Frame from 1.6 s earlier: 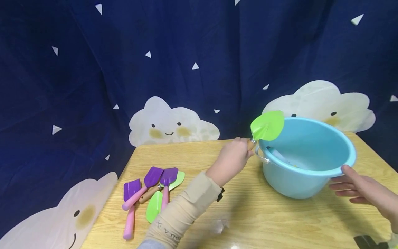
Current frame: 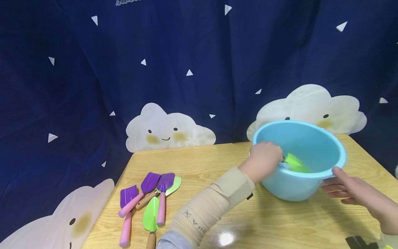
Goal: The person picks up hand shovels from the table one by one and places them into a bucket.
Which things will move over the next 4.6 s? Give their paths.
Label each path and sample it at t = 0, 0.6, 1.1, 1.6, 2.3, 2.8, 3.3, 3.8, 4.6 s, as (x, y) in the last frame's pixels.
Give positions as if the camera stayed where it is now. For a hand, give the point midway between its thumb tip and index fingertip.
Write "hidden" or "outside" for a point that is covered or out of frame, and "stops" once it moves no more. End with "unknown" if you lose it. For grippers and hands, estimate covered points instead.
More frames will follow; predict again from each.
bright green trowel with wooden handle: (291, 161) (295, 169) hidden hidden (278, 163) stops
left hand: (279, 164) (287, 164) (295, 165) (293, 166) (276, 153) (245, 153) (226, 160) (213, 165) (195, 175)

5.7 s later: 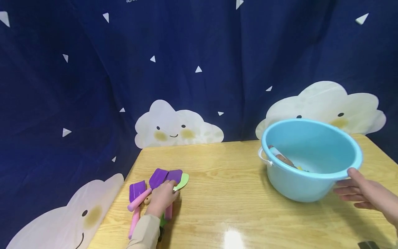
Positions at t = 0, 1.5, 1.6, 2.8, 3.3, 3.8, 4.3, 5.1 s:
purple shovel with pink handle: (173, 180) (175, 188) (175, 186) (192, 159) (198, 153) (203, 152) (214, 149) (229, 145)
left hand: (180, 189) (175, 200) (175, 197) (190, 172) (196, 166) (201, 164) (211, 159) (227, 154)

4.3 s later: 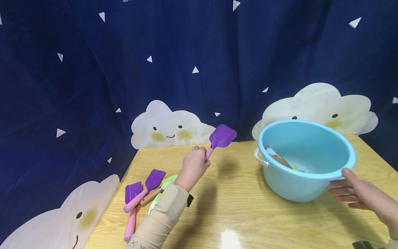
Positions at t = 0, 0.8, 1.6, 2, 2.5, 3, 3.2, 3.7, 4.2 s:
purple shovel with pink handle: (211, 149) (228, 145) (241, 144) (249, 146) (262, 148) (274, 150) (276, 150) (284, 150) (289, 152)
left hand: (208, 159) (224, 155) (235, 153) (242, 154) (255, 156) (269, 156) (271, 156) (279, 153) (289, 157)

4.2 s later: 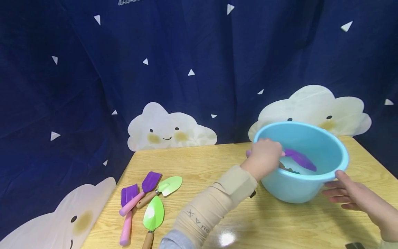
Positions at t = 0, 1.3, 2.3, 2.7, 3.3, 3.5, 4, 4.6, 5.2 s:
purple shovel with pink handle: (284, 154) (295, 169) (288, 163) stops
left hand: (284, 158) (295, 167) (240, 152) (228, 155) (214, 157) (210, 159) (202, 163) (193, 167) (182, 175)

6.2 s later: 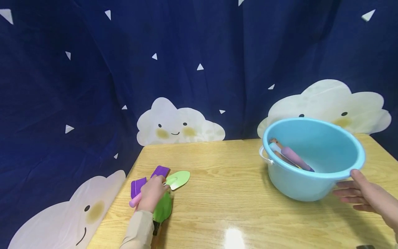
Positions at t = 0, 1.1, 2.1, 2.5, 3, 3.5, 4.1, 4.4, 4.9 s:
pale green shovel with wooden handle: (167, 184) (166, 185) (166, 183) (168, 175) (173, 167) (181, 159) (190, 154) (194, 151) (203, 150)
square purple shovel with pink handle: (137, 205) (139, 200) (137, 192) (135, 199) stops
left hand: (169, 183) (154, 198) (164, 190) (167, 181) (170, 173) (175, 166) (184, 159) (188, 158) (196, 156)

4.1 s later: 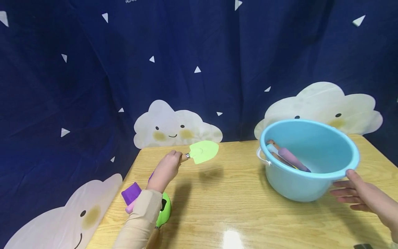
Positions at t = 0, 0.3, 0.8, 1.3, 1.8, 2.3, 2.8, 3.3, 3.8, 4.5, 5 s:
pale green shovel with wooden handle: (188, 156) (193, 153) (202, 152) (210, 148) (219, 146) (227, 144) (241, 145) (257, 147) (275, 150) (290, 158) (297, 164)
left hand: (182, 161) (186, 160) (194, 158) (202, 153) (211, 151) (218, 150) (231, 148) (244, 151) (262, 151) (286, 163) (287, 159)

